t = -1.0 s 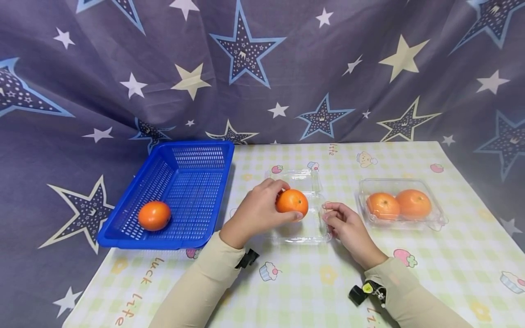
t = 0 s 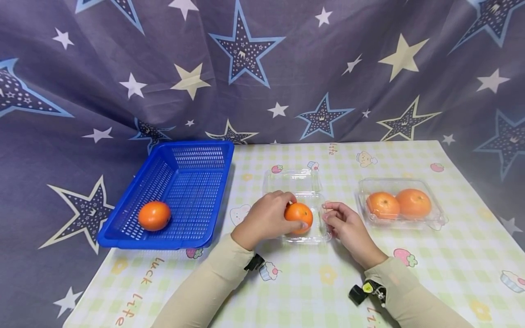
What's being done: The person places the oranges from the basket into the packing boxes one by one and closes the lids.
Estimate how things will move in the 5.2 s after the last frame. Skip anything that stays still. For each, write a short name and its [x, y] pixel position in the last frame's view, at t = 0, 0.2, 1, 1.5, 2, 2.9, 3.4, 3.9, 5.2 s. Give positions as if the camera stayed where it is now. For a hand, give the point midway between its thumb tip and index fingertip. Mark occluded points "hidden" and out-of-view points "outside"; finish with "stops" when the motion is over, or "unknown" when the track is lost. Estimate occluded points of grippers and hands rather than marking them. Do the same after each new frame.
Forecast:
left hand: [294, 215] [293, 215] [293, 216] [296, 216] [298, 215] [296, 213] [294, 212] [293, 209] [263, 191]

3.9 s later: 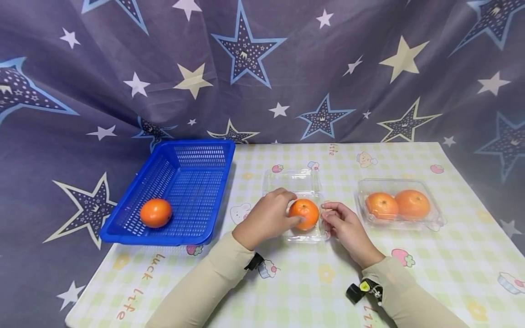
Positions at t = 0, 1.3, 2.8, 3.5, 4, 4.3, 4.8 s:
left hand: [293, 208] [263, 190] [196, 191] [184, 203] [172, 202] [166, 201] [160, 205]

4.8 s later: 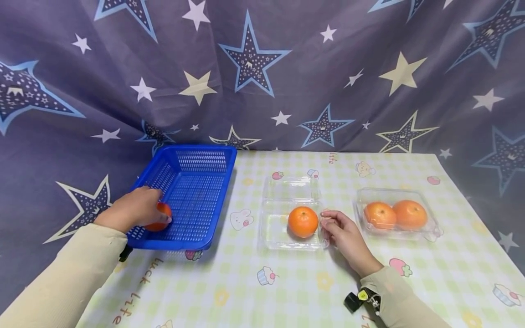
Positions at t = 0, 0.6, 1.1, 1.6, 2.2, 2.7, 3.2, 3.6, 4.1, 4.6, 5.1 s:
orange: [157, 218] [158, 217] [158, 217] [158, 217] [158, 218] [166, 201] [173, 194] [177, 193] [192, 193] [213, 192] [234, 195]
left hand: [162, 208] [159, 210] [160, 214] [159, 216] [159, 213] [165, 202] [171, 194] [173, 194] [190, 192] [209, 192] [231, 194]

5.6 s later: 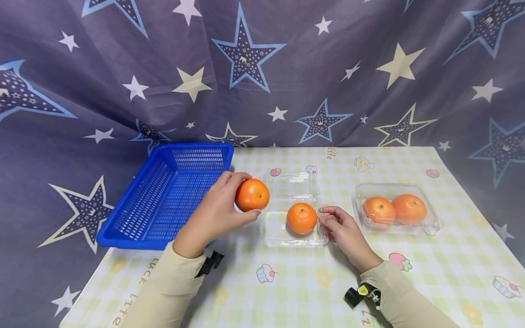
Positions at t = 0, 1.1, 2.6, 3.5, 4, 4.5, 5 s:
orange: [253, 196] [275, 209] [276, 218] stops
left hand: [250, 196] [270, 208] [267, 213] [268, 215] [258, 199] stops

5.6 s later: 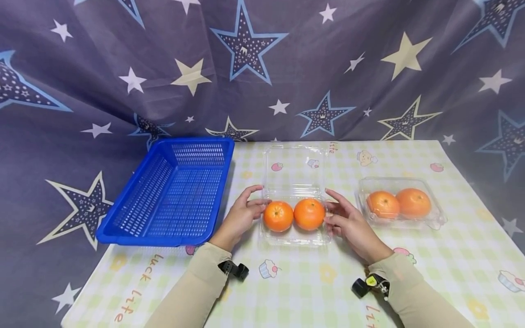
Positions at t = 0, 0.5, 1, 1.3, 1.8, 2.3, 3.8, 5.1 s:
left hand: [257, 195] [257, 198] [257, 201] [256, 201] [256, 200] [257, 204] [260, 210] [261, 222]
right hand: [318, 203] [319, 203] [319, 207] [320, 208] [323, 202] [323, 203] [326, 211] [324, 224]

